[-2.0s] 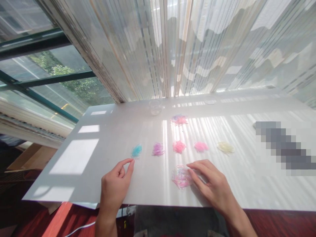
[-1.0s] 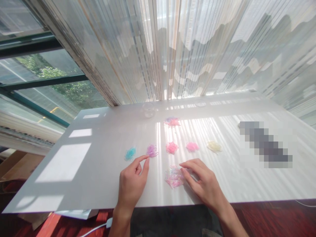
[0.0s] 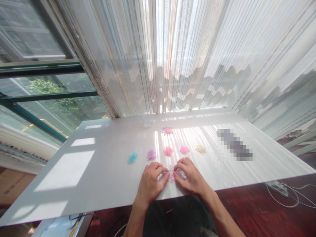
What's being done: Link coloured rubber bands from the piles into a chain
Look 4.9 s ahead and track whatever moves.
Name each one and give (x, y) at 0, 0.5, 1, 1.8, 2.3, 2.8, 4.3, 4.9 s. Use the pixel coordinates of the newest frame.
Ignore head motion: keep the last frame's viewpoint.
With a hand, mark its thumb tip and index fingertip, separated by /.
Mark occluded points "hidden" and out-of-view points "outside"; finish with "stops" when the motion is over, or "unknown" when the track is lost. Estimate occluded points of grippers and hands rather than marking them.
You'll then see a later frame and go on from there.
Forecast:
teal rubber band: hidden hidden (174, 166) (174, 166) (174, 167) (174, 168) (174, 167) (134, 158)
left hand: (167, 173)/(168, 173) (166, 171)/(167, 173) (171, 171)/(173, 168) (170, 170)/(172, 169) (171, 171)/(172, 165) (171, 171)/(172, 170) (171, 171)/(173, 170) (133, 160)/(132, 161)
right hand: (176, 172)/(174, 173) (175, 172)/(172, 167) (177, 167)/(174, 169) (178, 168)/(175, 169) (178, 168)/(174, 169) (178, 168)/(175, 170) (178, 169)/(177, 171) (178, 168)/(177, 172)

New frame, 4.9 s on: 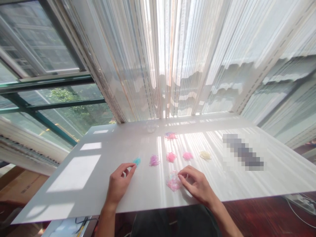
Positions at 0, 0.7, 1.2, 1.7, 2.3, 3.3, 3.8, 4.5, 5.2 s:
left hand: (136, 166)/(135, 167) (130, 164)/(130, 162) (168, 183)/(171, 180) (172, 189)/(174, 185) (169, 183)/(171, 183) (169, 182)/(171, 182) (174, 180)/(176, 180) (173, 181)/(175, 182) (172, 182)/(174, 183)
right hand: (181, 175)/(180, 179) (180, 175)/(180, 179) (184, 177)/(179, 177) (180, 188)/(177, 186) (178, 183)/(175, 183) (178, 182)/(174, 182) (178, 180)/(176, 180) stops

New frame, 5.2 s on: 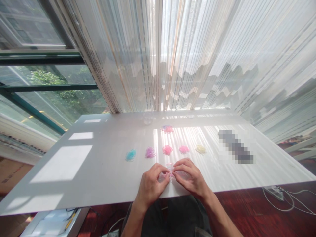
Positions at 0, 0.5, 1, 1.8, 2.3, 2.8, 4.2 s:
light pink rubber band: hidden hidden hidden hidden (171, 175) (172, 172) (172, 168)

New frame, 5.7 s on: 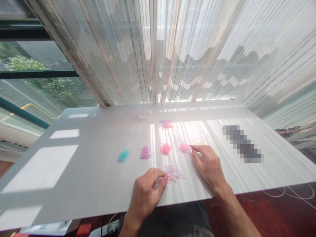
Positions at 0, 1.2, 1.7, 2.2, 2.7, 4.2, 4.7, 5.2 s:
left hand: (165, 177)/(166, 180) (166, 177)/(168, 179) (167, 178)/(168, 179) (166, 178)/(168, 181) (166, 176)/(166, 179) (168, 177)/(171, 174) (167, 177)/(170, 175) (168, 178)/(170, 177)
right hand: (192, 150)/(188, 148) (193, 148)/(188, 148) (194, 148)/(189, 147) (197, 149)/(192, 147) (193, 148)/(182, 143) (178, 177)/(175, 177) stops

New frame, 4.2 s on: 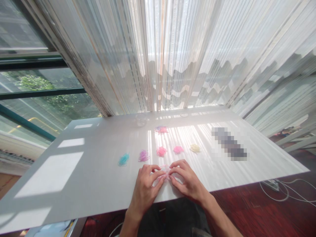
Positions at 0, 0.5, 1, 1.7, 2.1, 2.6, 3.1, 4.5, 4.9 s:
purple rubber band: hidden hidden hidden hidden (166, 175) (166, 176) (151, 158) hidden hidden
left hand: (163, 176)/(166, 173) (162, 176)/(165, 174) (163, 176)/(165, 176) (163, 177)/(164, 176) (162, 177)/(164, 177) (163, 177)/(165, 178) (149, 163)/(150, 161) (160, 176)/(162, 174) (160, 174)/(163, 175)

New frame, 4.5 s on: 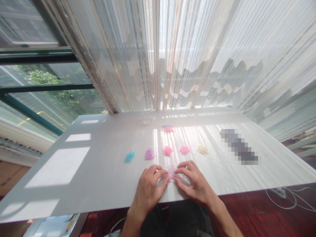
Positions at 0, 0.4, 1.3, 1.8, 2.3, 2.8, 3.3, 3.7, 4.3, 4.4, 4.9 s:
coral pink rubber band: hidden hidden (174, 172) (179, 166) (179, 164) (170, 151) (170, 151) hidden hidden hidden hidden
right hand: (177, 178)/(174, 174) (177, 175)/(174, 175) (179, 173)/(176, 173) (182, 168)/(181, 167) (183, 166)/(182, 166) (173, 152)/(172, 154) (173, 150)/(172, 153) (176, 154)/(168, 151) (173, 172)/(171, 170) (173, 171)/(172, 171) (175, 170)/(173, 171)

